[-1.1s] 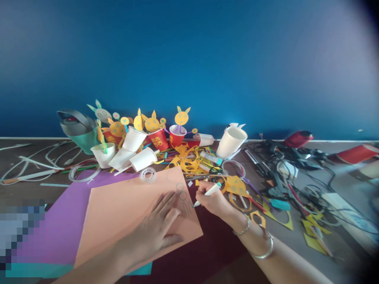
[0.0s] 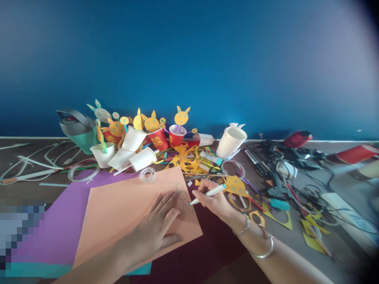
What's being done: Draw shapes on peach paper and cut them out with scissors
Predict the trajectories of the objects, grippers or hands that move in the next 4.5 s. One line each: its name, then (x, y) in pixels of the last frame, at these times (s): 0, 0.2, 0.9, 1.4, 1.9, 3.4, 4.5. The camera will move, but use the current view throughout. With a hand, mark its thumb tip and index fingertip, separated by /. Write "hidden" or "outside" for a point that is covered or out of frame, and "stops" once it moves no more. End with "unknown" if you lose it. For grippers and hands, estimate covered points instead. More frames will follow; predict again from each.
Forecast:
white marker with teal end: (208, 194) (206, 198) (204, 201) (203, 200) (202, 198) (206, 198) (206, 197)
right hand: (194, 191)/(203, 196) (192, 196)/(199, 199) (191, 201)/(199, 203) (189, 199)/(198, 203) (189, 197)/(198, 201) (195, 198)/(202, 201) (197, 197)/(204, 199)

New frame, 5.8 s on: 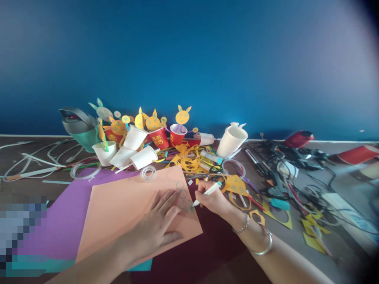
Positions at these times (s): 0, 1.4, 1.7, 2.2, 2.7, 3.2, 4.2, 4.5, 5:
right hand: (197, 195)/(203, 198) (190, 196)/(199, 199) (192, 197)/(200, 201) (191, 196)/(200, 200) (192, 197)/(200, 200) (190, 198)/(200, 201) (188, 195)/(198, 200) stops

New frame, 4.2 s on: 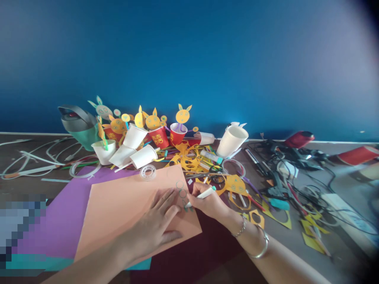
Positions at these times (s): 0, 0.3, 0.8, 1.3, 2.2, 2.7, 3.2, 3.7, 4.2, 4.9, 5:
white marker with teal end: (201, 197) (201, 196) (200, 195) (200, 194) (208, 184) (212, 181) (211, 182) (205, 186) (203, 190) stops
peach paper sheet: (136, 212) (136, 212) (136, 212) (136, 212) (136, 212) (136, 212) (136, 212) (136, 212) (142, 219) stops
left hand: (180, 234)/(182, 209) (180, 234)/(181, 211) (180, 235)/(182, 212) (180, 234)/(182, 211) (180, 234)/(180, 214) (177, 233)/(179, 210) (180, 236)/(182, 212) (183, 219)/(182, 202) (182, 218)/(182, 200) stops
right hand: (187, 195)/(197, 199) (187, 193)/(197, 199) (187, 192)/(197, 197) (187, 191)/(197, 197) (197, 177)/(202, 186) (211, 174)/(203, 176) (209, 174)/(203, 174) (194, 180)/(196, 188) (190, 185)/(195, 189) stops

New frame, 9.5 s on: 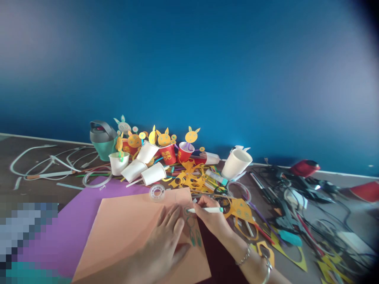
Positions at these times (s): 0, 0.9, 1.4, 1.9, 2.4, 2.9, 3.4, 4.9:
left hand: (185, 242)/(188, 220) (185, 242)/(188, 220) (184, 234)/(185, 209) (181, 234)/(185, 214) stops

